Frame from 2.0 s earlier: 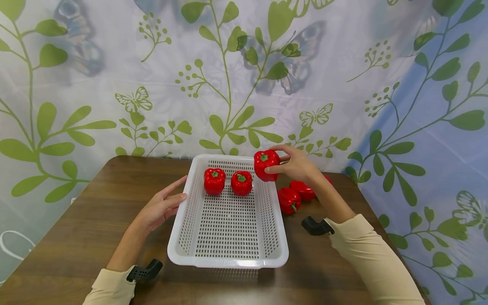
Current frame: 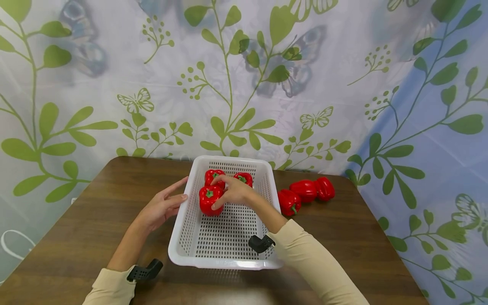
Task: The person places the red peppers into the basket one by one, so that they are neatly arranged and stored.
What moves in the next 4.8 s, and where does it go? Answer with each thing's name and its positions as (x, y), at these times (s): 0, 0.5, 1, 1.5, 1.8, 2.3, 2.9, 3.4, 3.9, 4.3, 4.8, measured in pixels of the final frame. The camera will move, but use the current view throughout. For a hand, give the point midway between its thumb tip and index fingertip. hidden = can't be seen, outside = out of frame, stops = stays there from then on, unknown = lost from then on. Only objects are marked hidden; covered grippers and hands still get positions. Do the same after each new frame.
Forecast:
right hand: (215, 196) (216, 199) (217, 199) (218, 199) (218, 199) (218, 198) (223, 193) (246, 177) (276, 175) (291, 182) (297, 196)

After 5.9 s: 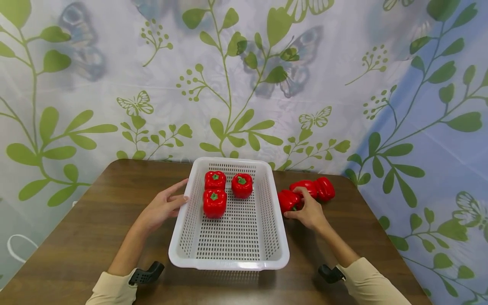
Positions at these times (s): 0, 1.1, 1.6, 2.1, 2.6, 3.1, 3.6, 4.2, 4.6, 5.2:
red bell pepper: (289, 201) (297, 202) (298, 195) (294, 185) (288, 174) (279, 170) (267, 178) (255, 189) (249, 195) (245, 200)
right hand: (294, 203) (299, 195) (302, 187) (298, 178) (291, 170) (283, 165) (269, 172) (256, 185) (250, 193) (244, 198)

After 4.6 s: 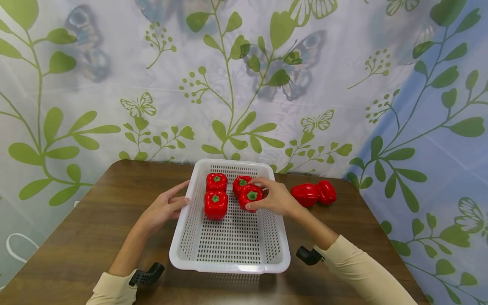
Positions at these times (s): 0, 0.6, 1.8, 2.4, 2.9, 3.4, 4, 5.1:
red bell pepper: (251, 197) (247, 203) (243, 206) stops
right hand: (251, 195) (246, 200) (244, 203) (246, 204) (246, 203) (246, 203) (267, 184) (315, 183)

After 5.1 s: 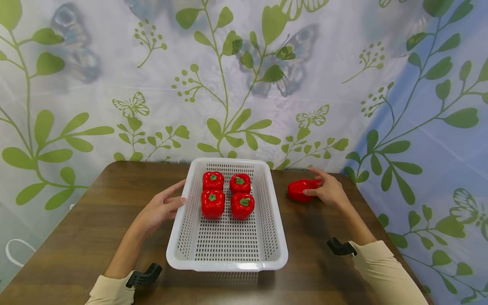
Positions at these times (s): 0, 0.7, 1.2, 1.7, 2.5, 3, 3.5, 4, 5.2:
red bell pepper: (302, 191) (302, 190) (300, 190) (298, 192) (297, 194) (302, 195) (303, 194) (300, 194) (294, 175)
right hand: (311, 179) (311, 187) (310, 188) (310, 190) (308, 191) (307, 189) (305, 187) (302, 188) (295, 169)

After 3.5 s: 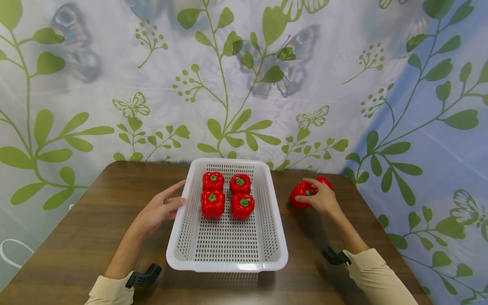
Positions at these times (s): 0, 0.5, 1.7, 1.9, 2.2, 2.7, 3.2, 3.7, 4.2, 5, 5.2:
red bell pepper: (303, 195) (300, 194) (295, 175) (288, 173) (276, 173) (253, 181) (233, 194) (223, 205) (220, 210) (211, 225) (211, 226)
right hand: (305, 188) (302, 189) (295, 170) (289, 167) (277, 167) (252, 177) (230, 193) (219, 203) (219, 211) (213, 225) (212, 225)

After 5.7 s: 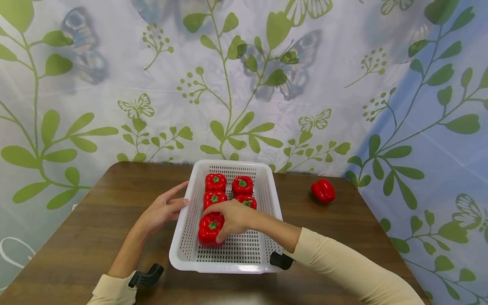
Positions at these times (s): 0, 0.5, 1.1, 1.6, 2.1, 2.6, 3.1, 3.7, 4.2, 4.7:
right hand: (214, 230) (214, 228) (213, 229) (215, 229) (214, 228) (224, 215) (252, 190) (293, 172) (314, 168) (323, 173)

